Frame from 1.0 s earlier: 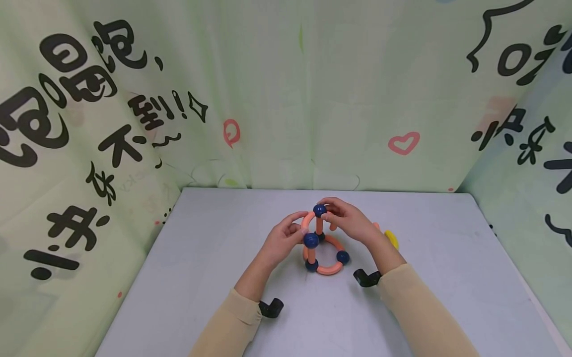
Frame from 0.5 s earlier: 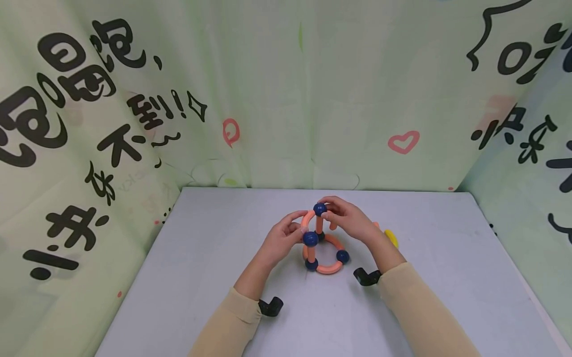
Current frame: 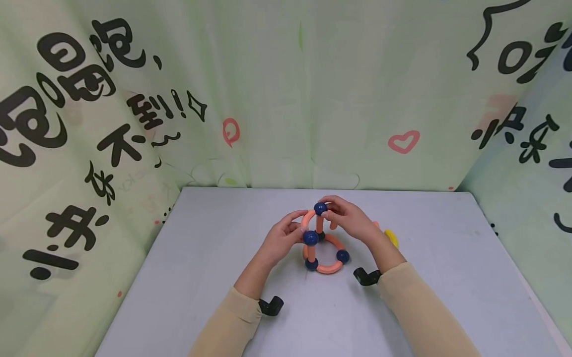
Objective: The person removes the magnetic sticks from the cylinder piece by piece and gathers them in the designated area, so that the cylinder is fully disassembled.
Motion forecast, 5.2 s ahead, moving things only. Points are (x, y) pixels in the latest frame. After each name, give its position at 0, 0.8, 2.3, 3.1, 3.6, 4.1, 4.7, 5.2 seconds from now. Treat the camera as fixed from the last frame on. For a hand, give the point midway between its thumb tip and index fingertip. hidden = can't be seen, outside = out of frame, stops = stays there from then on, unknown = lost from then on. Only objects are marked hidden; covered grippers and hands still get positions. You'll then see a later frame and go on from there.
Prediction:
dark blue magnetic ball: (310, 238) (310, 238) (310, 238) (311, 238) (311, 236) (311, 234) (297, 221) (265, 218)
left hand: (315, 217) (314, 216) (320, 232) (323, 236) (323, 236) (322, 232) (309, 219) (277, 215)

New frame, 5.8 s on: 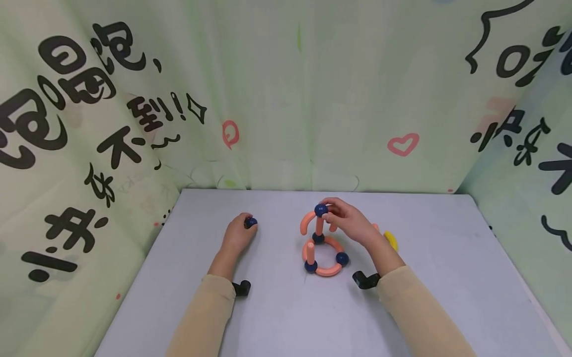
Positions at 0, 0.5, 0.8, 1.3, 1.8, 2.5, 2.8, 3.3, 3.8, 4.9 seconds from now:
straight pink magnetic stick: (310, 253) (310, 253) (310, 253) (310, 253) (310, 253) (311, 253) (311, 253) (311, 251) (302, 244) (254, 231)
left hand: (263, 220) (265, 221) (265, 221) (268, 221) (297, 236) (321, 257) (322, 258) (322, 258) (313, 252) (263, 238)

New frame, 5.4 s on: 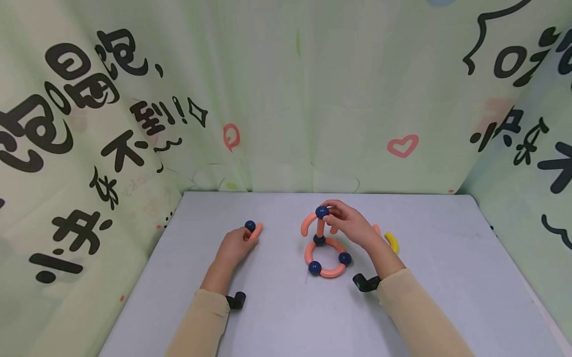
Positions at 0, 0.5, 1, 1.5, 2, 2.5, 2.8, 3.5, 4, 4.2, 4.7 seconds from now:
curved pink magnetic stick: (307, 222) (307, 222) (307, 222) (307, 222) (306, 220) (307, 221) (308, 221) (305, 221) (292, 223) (286, 224) (271, 229)
left hand: (263, 239) (263, 238) (260, 230) (289, 218) (316, 218) (319, 217) (319, 217) (317, 216) (303, 218) (297, 220) (280, 227)

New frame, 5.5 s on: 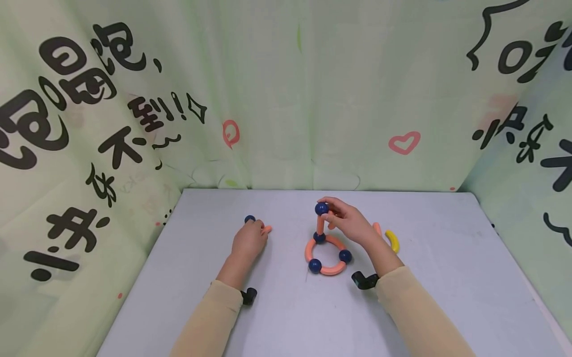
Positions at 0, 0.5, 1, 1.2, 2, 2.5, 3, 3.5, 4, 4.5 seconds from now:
curved pink magnetic stick: (332, 224) (332, 224) (331, 223) (331, 222) (332, 219) (354, 221) (399, 230) (408, 240) stops
left hand: (274, 229) (302, 213) (327, 205) stops
right hand: (327, 207) (327, 207) (327, 206) (328, 206) (331, 211) (353, 209) (397, 215) (406, 225) (402, 218) (349, 204)

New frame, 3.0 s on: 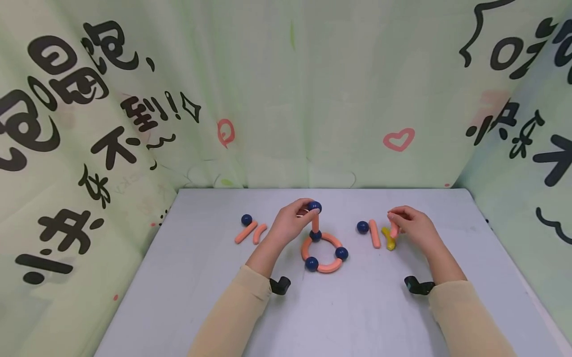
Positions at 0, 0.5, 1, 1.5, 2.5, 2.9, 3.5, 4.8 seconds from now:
curved pink magnetic stick: (394, 227) (403, 237) stops
dark blue magnetic ball: (315, 207) (315, 207) (315, 207) (315, 206) (316, 207) (315, 207) (316, 208) (250, 210)
left hand: (324, 205) (324, 205) (324, 204) (325, 205) (325, 207) (324, 204) (325, 205) (263, 208)
right hand: (393, 212) (401, 222) (397, 216) (345, 201) (322, 223) stops

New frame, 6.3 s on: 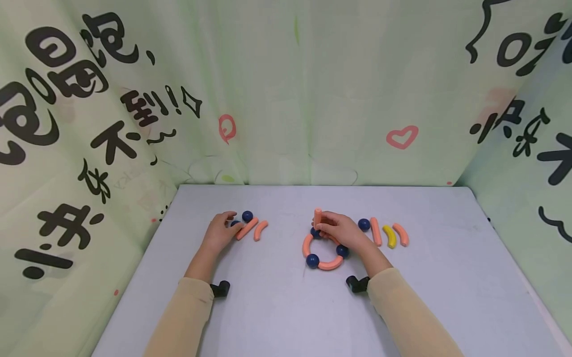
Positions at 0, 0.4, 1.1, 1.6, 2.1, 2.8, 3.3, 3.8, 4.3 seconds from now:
straight pink magnetic stick: (317, 217) (317, 217) (317, 218) (317, 219) (317, 219) (320, 216) (328, 213) (362, 209) (406, 213)
left hand: (249, 217) (260, 211) (307, 222) (319, 229) stops
right hand: (322, 220) (322, 219) (322, 221) (322, 222) (321, 222) (325, 221) (333, 217) (366, 213) (409, 215)

